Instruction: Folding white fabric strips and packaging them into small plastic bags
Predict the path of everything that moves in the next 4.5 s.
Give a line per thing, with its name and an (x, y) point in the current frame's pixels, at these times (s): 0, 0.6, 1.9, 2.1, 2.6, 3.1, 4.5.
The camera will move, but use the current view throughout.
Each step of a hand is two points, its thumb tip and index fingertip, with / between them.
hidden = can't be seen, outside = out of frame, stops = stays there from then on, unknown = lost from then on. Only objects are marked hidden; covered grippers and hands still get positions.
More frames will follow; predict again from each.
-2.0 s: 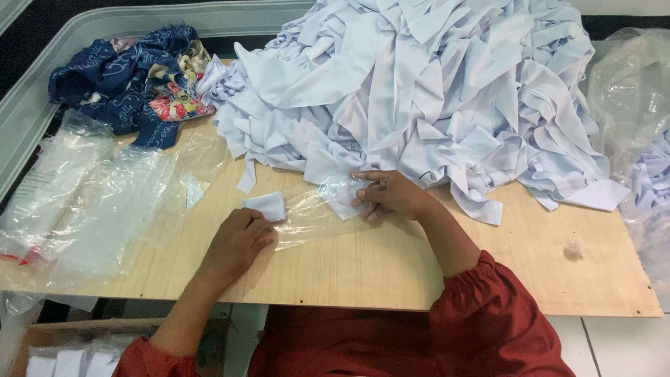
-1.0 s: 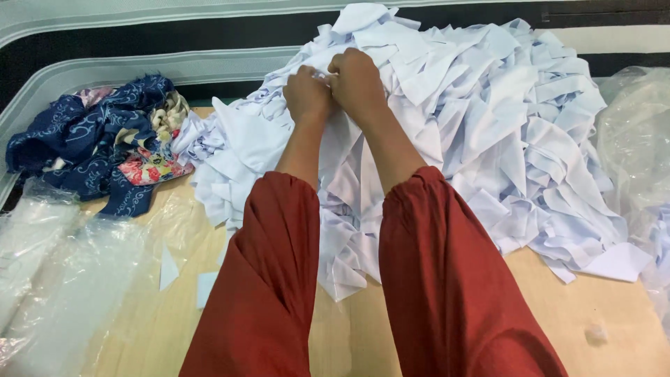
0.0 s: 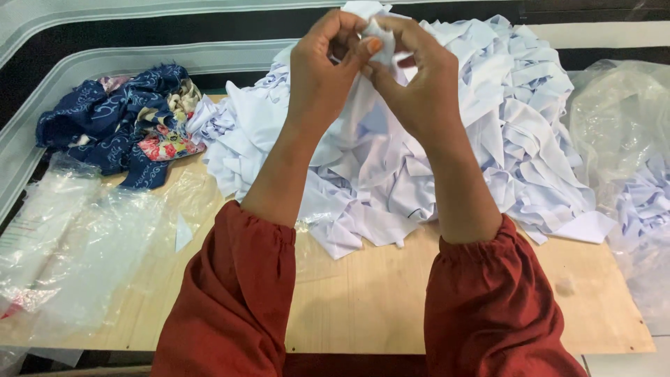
long tapered white fabric strip: (372, 58) (386, 198) (422, 261) (425, 269) (448, 270) (392, 277) (377, 285)
left hand: (378, 41)/(369, 37) (341, 175)/(345, 177) (353, 272)/(361, 245) (337, 266)/(348, 243) (342, 267)/(343, 249) (260, 215)/(272, 207) (266, 296)/(265, 269)
right hand: (370, 66)/(373, 24) (448, 193)/(441, 177) (493, 231)/(490, 232) (505, 239)/(514, 241) (536, 250)/(545, 242) (494, 258)/(501, 246) (453, 281)/(447, 274)

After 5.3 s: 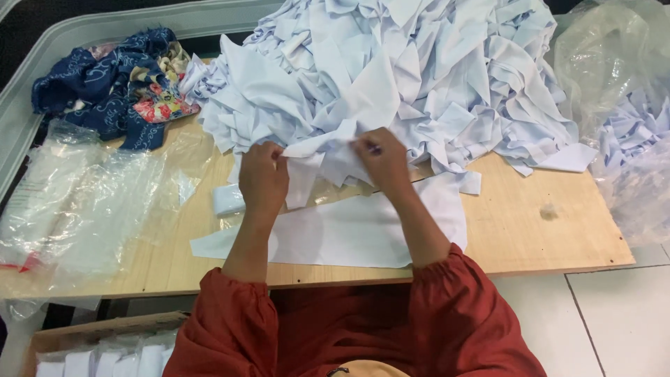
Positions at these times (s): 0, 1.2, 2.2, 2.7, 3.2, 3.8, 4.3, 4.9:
long tapered white fabric strip: (351, 232) (372, 235) (368, 241) (371, 234) (370, 232) (360, 236) (360, 248) (400, 244)
white fabric strip: (319, 155) (382, 223) (383, 231) (382, 220) (381, 217) (381, 220) (375, 241) (410, 224)
left hand: (282, 159)/(280, 155) (295, 226)/(288, 215) (298, 267)/(298, 272) (306, 237)/(303, 234) (307, 232)/(306, 227) (223, 257)/(216, 249) (222, 246)/(219, 242) (343, 234)/(349, 231)
right hand: (355, 142)/(359, 142) (454, 209)/(465, 190) (471, 274)/(461, 266) (458, 221)/(453, 209) (442, 201)/(435, 189) (432, 241)/(426, 233) (447, 285)/(437, 284) (454, 290)/(444, 279)

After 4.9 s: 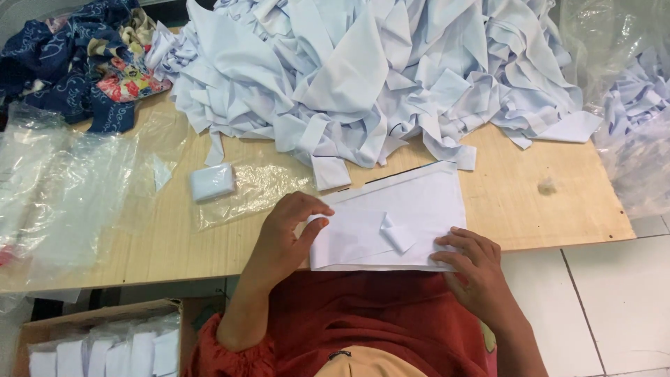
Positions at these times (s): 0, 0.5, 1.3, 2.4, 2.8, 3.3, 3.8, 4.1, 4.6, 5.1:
long tapered white fabric strip: (387, 225) (380, 222) (384, 216) (386, 207) (381, 208) (382, 216) stops
white fabric strip: (398, 204) (390, 199) (392, 195) (395, 190) hidden hidden hidden hidden hidden hidden
left hand: (324, 219)/(331, 216) (318, 244)/(322, 237) (315, 234)/(313, 237) (317, 214)/(304, 200) (313, 214)/(310, 204) (307, 220)/(313, 221) (310, 217)/(315, 216) (318, 223)/(316, 216) (319, 224)/(317, 212) (317, 227)/(315, 224)
right hand: (445, 269)/(434, 259) (433, 220)/(434, 219) (452, 209)/(446, 205) (452, 208)/(450, 194) (443, 195)/(437, 180) (455, 219)/(449, 216) (453, 216)/(449, 210) (465, 204)/(455, 197) (458, 198)/(454, 195) (461, 219)/(459, 225)

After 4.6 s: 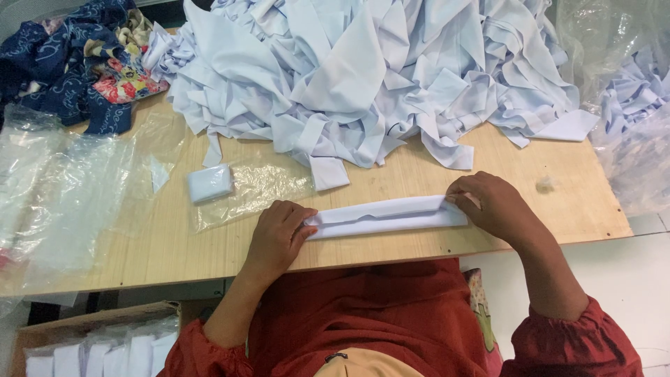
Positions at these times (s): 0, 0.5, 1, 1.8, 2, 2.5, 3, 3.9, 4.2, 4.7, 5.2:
long tapered white fabric strip: (382, 216) (382, 220) (364, 219) (365, 229) (350, 219) (338, 217) (334, 216) (329, 213) (333, 215) (324, 213) (321, 209)
left hand: (316, 225)/(314, 213) (315, 228)/(313, 225) (291, 201)/(295, 201) (383, 274)/(378, 240) (381, 274)/(377, 238) (382, 273)/(372, 240) (377, 258)/(362, 241) (331, 238)/(334, 229) (291, 201)/(293, 194) (284, 200)/(285, 200) (299, 203)/(301, 201)
right hand: (455, 198)/(451, 195) (458, 219)/(457, 225) (433, 242)/(426, 237) (441, 259)/(428, 257) (418, 231)/(398, 236) (344, 211)/(327, 215) (340, 216)/(322, 199) (322, 205)/(320, 202) (319, 208)/(319, 203) (300, 201)/(301, 193) (356, 224)/(330, 218)

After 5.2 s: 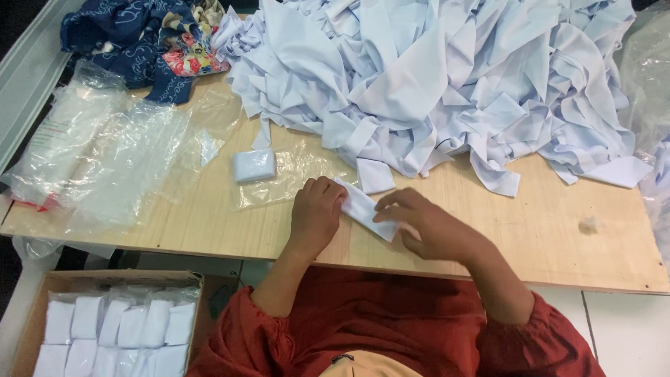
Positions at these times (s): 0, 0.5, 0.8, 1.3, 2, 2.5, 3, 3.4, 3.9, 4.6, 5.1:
long tapered white fabric strip: (363, 209) (365, 221) (366, 221) (350, 136) (333, 124) (355, 135) (362, 134) (361, 144) (350, 133) (362, 153) (378, 149)
left hand: (340, 200)/(342, 198) (360, 226)/(359, 227) (352, 226)/(346, 216) (366, 147)/(353, 124) (335, 119)/(329, 107) (358, 140)/(350, 120) (357, 133)/(348, 128) (364, 147)/(356, 120) (353, 128)/(353, 129) (371, 151)/(373, 152) (336, 137)/(332, 145)
right hand: (400, 230)/(375, 219) (382, 246)/(379, 241) (362, 214)/(361, 197) (362, 133)/(366, 120) (375, 156)/(375, 149) (380, 125)/(376, 110) (374, 128)/(375, 115) (369, 143)/(375, 114) (358, 137)/(370, 124) (368, 145)/(365, 124) (389, 140)/(389, 132)

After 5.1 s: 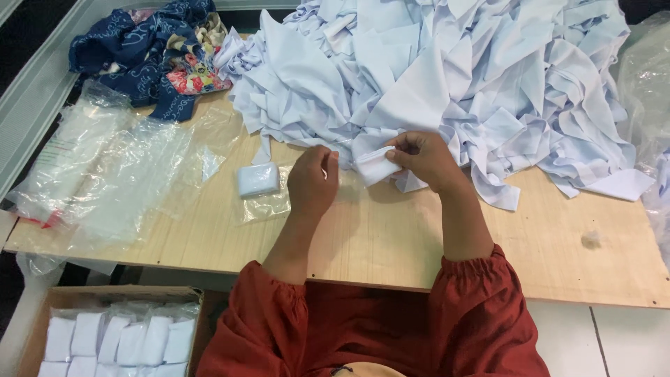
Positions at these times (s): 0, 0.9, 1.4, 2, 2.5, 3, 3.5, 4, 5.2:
long tapered white fabric strip: (377, 164) (372, 160) (352, 183) (328, 199) (371, 196) (361, 209) (353, 215) (349, 211) (310, 230)
small clear plastic bag: (285, 188) (300, 190) (304, 188) (300, 196) (342, 209) (337, 208) (327, 213) (325, 208) (299, 222)
folded white fabric bundle: (258, 179) (258, 179) (272, 178) (268, 183) (312, 211) (305, 207) (302, 210) (296, 200) (275, 216)
left hand: (335, 154)/(331, 162) (348, 172)/(346, 174) (347, 185)/(345, 173) (359, 240)/(327, 203) (397, 252)/(382, 212) (359, 249)/(332, 208) (374, 266)/(350, 226) (343, 249)/(323, 220) (358, 255)/(336, 222)
right hand: (387, 156)/(387, 148) (386, 154)/(386, 149) (354, 178)/(360, 177) (342, 192)/(343, 183) (381, 190)/(377, 181) (369, 197)/(372, 188) (361, 208)/(359, 201) (372, 195)/(349, 195) (339, 216)/(327, 212)

